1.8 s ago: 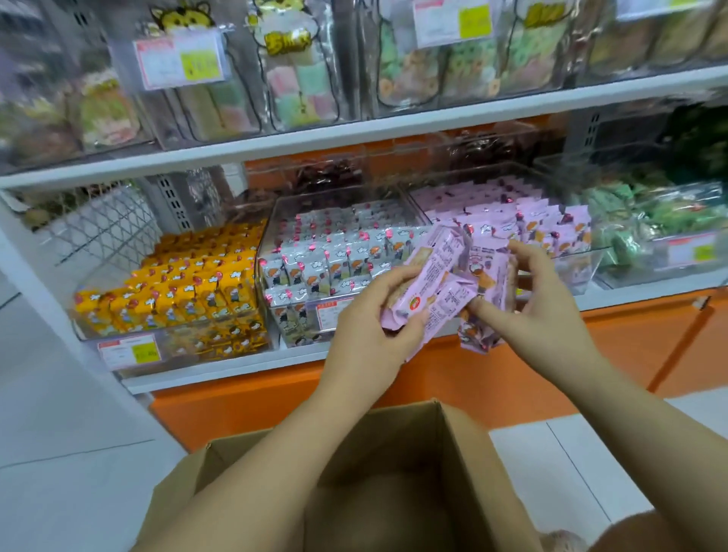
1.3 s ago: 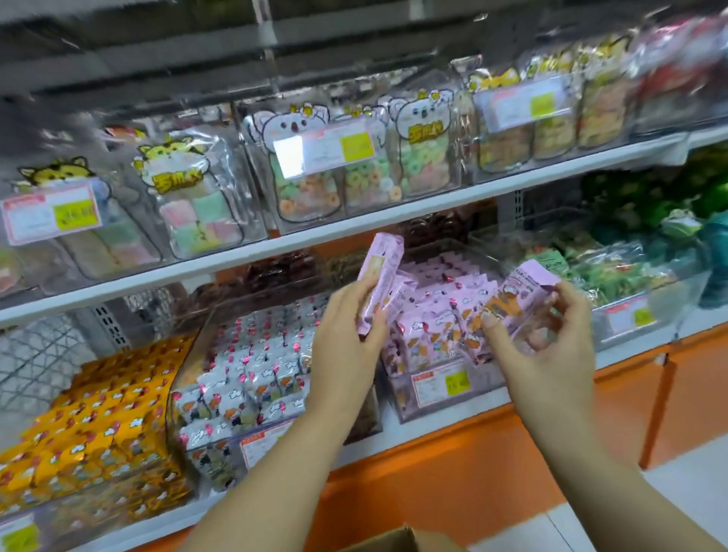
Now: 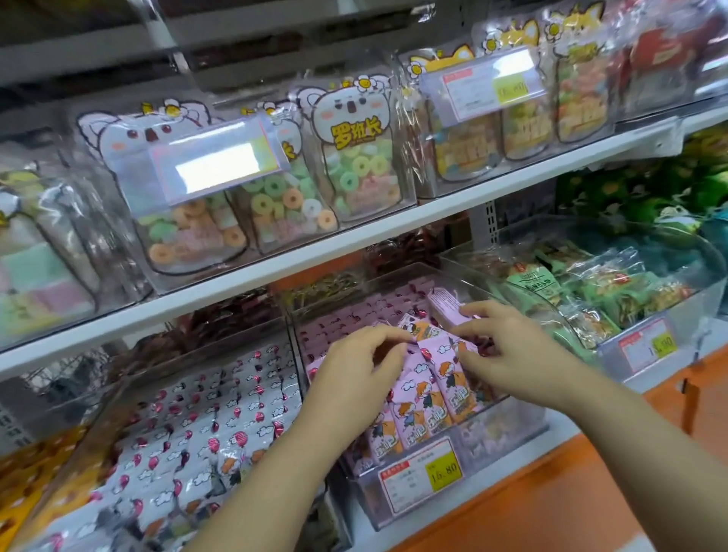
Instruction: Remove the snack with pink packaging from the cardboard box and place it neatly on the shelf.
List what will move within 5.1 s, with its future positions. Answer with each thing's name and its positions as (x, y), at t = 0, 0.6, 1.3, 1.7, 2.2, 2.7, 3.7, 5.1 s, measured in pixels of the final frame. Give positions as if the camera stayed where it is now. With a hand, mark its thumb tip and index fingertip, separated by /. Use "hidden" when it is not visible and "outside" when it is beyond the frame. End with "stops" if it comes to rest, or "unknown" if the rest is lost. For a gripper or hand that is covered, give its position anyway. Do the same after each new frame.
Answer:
pink snack packet: hidden (418, 334) hidden hidden (383, 332) (402, 335) (436, 322) (501, 322)
pink snack packet: (464, 339) (494, 322) (466, 366) (476, 378) (475, 365) hidden hidden hidden
pink snack packet: (446, 307) (457, 311) (457, 311) (457, 311) (457, 311) (467, 317) (527, 352) (527, 315)
left hand: (403, 339)/(419, 335) (403, 337)/(410, 348) (447, 390)/(447, 367) (453, 401)/(447, 357) (379, 365)/(386, 334) (401, 347)/(398, 313) (433, 341)/(447, 295) (526, 333)/(501, 266)
right hand: (451, 348)/(446, 323) (499, 311)/(491, 300) (456, 376)/(448, 360) (457, 342)/(492, 375) (460, 307)/(467, 348) (446, 318)/(469, 374) (509, 360)/(515, 323) (514, 335)/(513, 257)

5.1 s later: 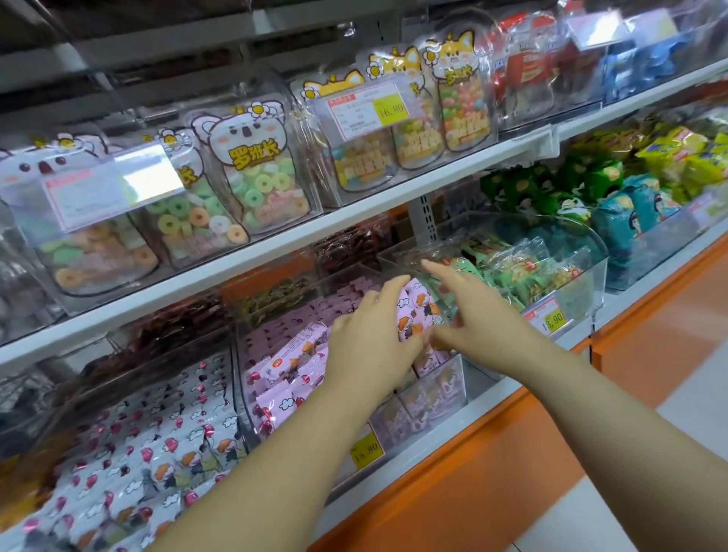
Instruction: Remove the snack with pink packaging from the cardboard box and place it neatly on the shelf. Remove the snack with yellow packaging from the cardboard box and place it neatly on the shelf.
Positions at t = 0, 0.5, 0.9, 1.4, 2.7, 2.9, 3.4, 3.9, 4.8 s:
pink snack packet: (293, 351) (293, 351) (293, 351) (293, 351) (236, 346) (217, 384) (275, 425) (251, 444) hidden
pink snack packet: (407, 313) (410, 332) (421, 345) (419, 349) hidden hidden hidden hidden hidden
pink snack packet: (423, 305) (425, 313) (435, 320) (437, 334) (443, 318) (443, 318) (443, 318) (443, 318) hidden
left hand: (430, 321)/(408, 263) (412, 322)/(403, 286) (424, 322)/(412, 317) (413, 350)/(412, 292) (226, 335)/(219, 307) (219, 359)/(206, 326) (281, 410)/(276, 383) (208, 482)/(218, 419) outside
right hand: (424, 324)/(419, 254) (415, 316)/(427, 301) (426, 317)/(441, 313) (453, 342)/(439, 307) (287, 398)/(298, 383) (288, 401)/(301, 389) (285, 398)/(298, 387) (258, 472)/(255, 435) outside

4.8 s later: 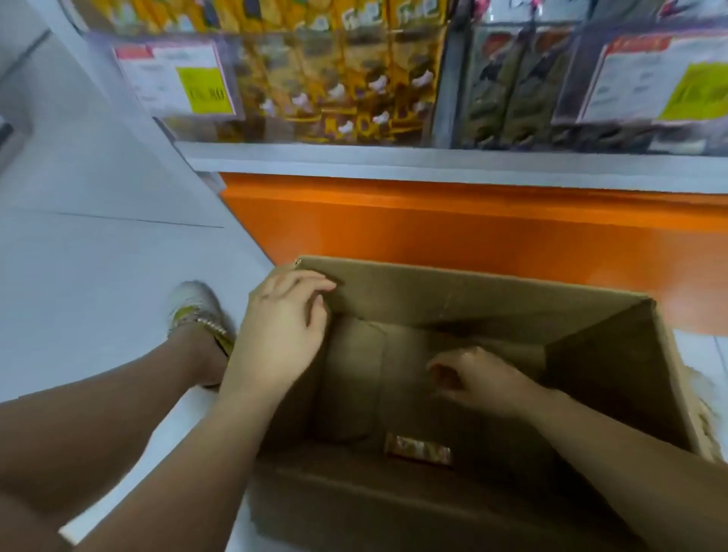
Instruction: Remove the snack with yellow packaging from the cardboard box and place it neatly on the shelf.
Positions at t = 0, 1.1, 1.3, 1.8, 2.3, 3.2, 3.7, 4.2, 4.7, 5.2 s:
yellow snack packet: (417, 450) (404, 380) (407, 384) hidden hidden hidden hidden outside outside outside
left hand: (315, 298)/(331, 287) (326, 302)/(338, 289) (356, 293)/(371, 273) (262, 2)/outside outside outside outside outside outside outside
right hand: (434, 388)/(418, 364) (427, 390)/(410, 364) (428, 374)/(407, 343) unknown

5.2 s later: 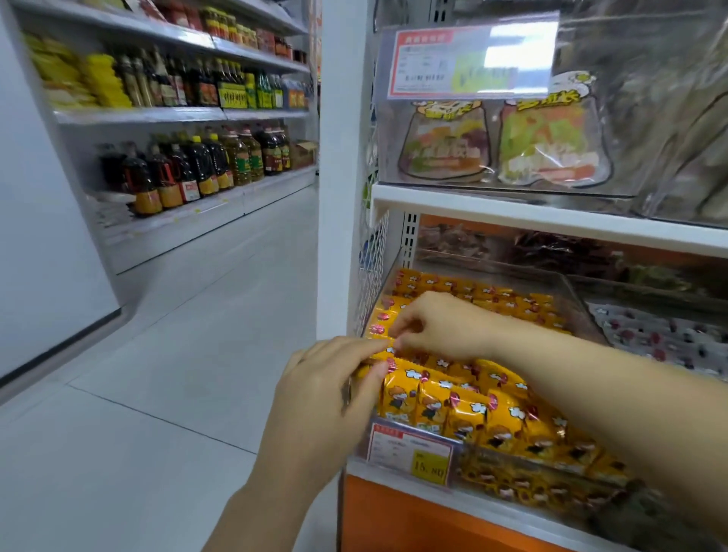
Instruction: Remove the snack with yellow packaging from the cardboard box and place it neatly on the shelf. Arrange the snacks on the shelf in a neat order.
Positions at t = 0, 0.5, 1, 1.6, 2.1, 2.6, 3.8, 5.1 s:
left hand: (386, 359)/(394, 341) (403, 375)/(405, 360) (397, 391)/(400, 376) (395, 408)/(398, 405) (458, 411)/(448, 351) (452, 403)/(460, 362) (596, 374)/(620, 377) (630, 503)/(627, 416)
right hand: (388, 343)/(385, 336) (388, 357)/(393, 350) (385, 357)/(379, 346) (389, 371)/(383, 372) (459, 430)/(440, 361) (498, 425)/(477, 341) (608, 505)/(580, 406) (633, 509)/(629, 398)

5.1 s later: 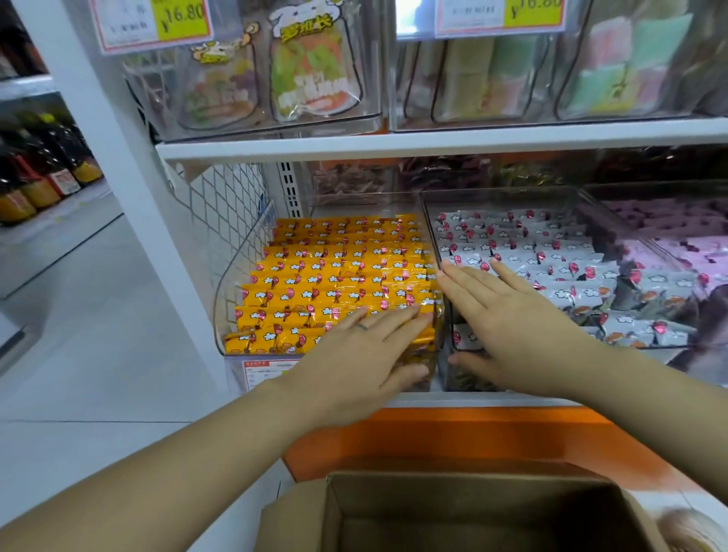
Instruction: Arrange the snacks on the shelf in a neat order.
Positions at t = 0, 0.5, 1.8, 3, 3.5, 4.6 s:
left hand: (431, 361)/(436, 298) (425, 353)/(434, 315) (431, 310)/(427, 271) (415, 250)/(407, 220) (414, 247)/(406, 225) (340, 242)/(308, 223)
right hand: (454, 365)/(450, 284) (443, 356)/(433, 266) (443, 355)/(429, 262) (447, 333)/(419, 265) (452, 326)/(419, 264) (446, 314)/(418, 262)

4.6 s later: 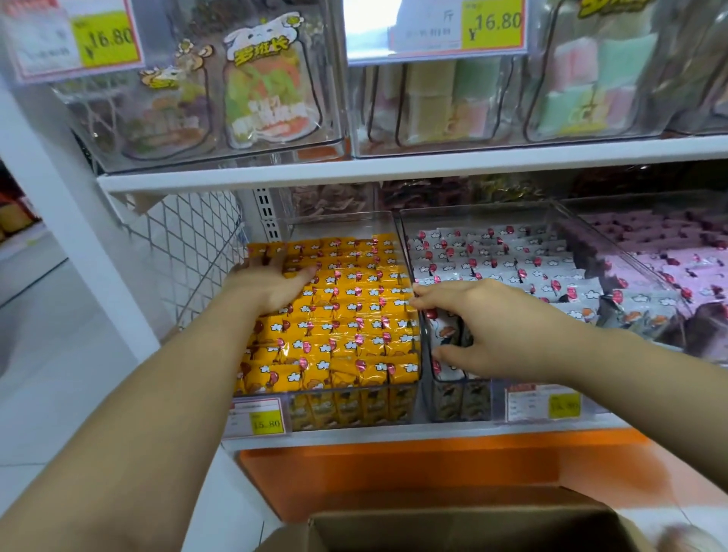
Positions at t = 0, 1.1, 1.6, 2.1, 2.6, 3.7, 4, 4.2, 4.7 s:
left hand: (315, 266)/(283, 246) (293, 365)/(298, 309) (281, 432)/(276, 383) (294, 373)/(293, 333) (533, 392)/(542, 314) (519, 351)/(519, 314) (528, 382)/(531, 313) (539, 381)/(504, 325) (602, 348)/(589, 294)
right hand: (425, 344)/(394, 289) (329, 432)/(313, 352) (318, 430)/(302, 349) (360, 474)/(317, 406) (579, 451)/(552, 373) (531, 347)/(540, 348) (572, 402)/(556, 360) (613, 406)/(617, 343) (609, 355)/(593, 296)

